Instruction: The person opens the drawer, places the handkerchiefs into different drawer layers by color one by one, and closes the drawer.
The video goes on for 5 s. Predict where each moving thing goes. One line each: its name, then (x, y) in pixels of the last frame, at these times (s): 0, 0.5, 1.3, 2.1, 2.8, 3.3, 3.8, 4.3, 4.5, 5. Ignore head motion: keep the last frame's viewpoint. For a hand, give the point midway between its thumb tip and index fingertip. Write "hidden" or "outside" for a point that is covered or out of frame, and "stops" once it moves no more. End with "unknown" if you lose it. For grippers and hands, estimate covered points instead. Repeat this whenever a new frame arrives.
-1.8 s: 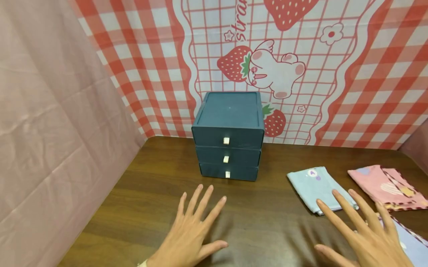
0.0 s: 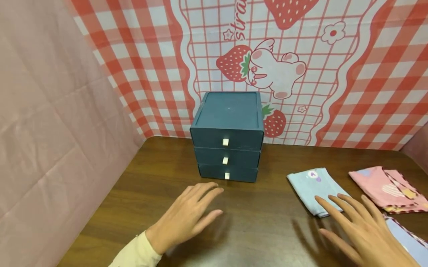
left hand: (226, 199) (226, 192) (225, 177) (230, 154) (232, 143) (235, 145) (236, 147) (235, 151) (234, 152) (234, 157)
right hand: (320, 213) (316, 211) (309, 205) (313, 201) (313, 208) (311, 213) (315, 214) (321, 216) (323, 215) (326, 215)

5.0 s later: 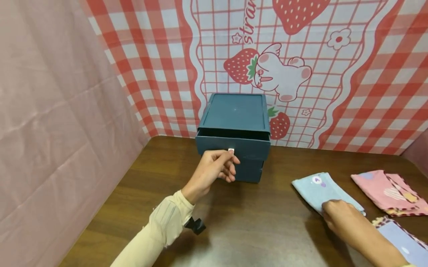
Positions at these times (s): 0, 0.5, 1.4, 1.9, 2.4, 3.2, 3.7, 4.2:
teal top drawer: (233, 145) (233, 147) (232, 149) (232, 152) (232, 157) (229, 160) (229, 163) (229, 167)
light blue handkerchief: (325, 192) (317, 194) (319, 196) (327, 200) (330, 204) (327, 197) (331, 191) (335, 187)
left hand: (240, 157) (240, 160) (240, 165) (239, 170) (238, 176) (235, 181) (235, 185) (236, 192)
right hand: (329, 216) (329, 210) (333, 206) (337, 197) (343, 194) (345, 186) (354, 178) (357, 173)

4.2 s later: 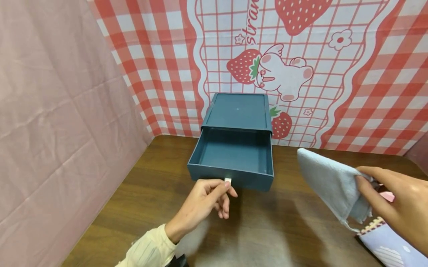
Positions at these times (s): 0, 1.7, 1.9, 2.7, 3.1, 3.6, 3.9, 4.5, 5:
teal top drawer: (231, 164) (230, 176) (230, 177) (231, 178) (230, 178) (231, 179) (230, 179) (231, 180) (231, 185)
light blue handkerchief: (334, 183) hidden (318, 149) (285, 136) (264, 127) (235, 125) (230, 133) (231, 149) (230, 168)
left hand: (238, 188) (234, 213) (235, 216) stops

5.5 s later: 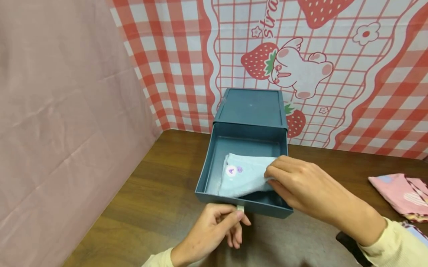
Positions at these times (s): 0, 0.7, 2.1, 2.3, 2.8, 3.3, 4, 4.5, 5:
teal top drawer: (245, 192) (245, 203) (244, 198) (244, 196) (244, 196) (243, 195) (245, 194) (247, 193) (247, 189)
light blue handkerchief: (248, 175) (249, 177) (248, 167) (248, 165) (249, 155) (262, 157) stops
right hand: (269, 180) (269, 189) (261, 183) (258, 181) (248, 181) (247, 176) (278, 178) (316, 189) (347, 210)

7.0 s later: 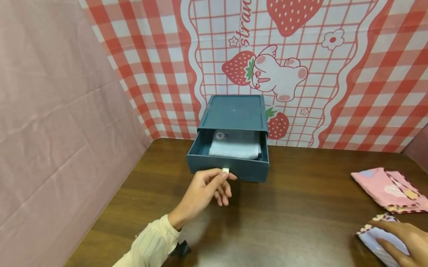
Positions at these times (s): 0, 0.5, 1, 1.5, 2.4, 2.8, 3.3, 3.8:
teal top drawer: (229, 163) (230, 155) (231, 145) (232, 139) stops
lavender handkerchief with checkered trim: (386, 242) (386, 242) (386, 242) (386, 242) (386, 242) (408, 235) (422, 248) outside
left hand: (236, 175) (238, 167) (240, 157) (242, 149) (233, 164) (238, 164) stops

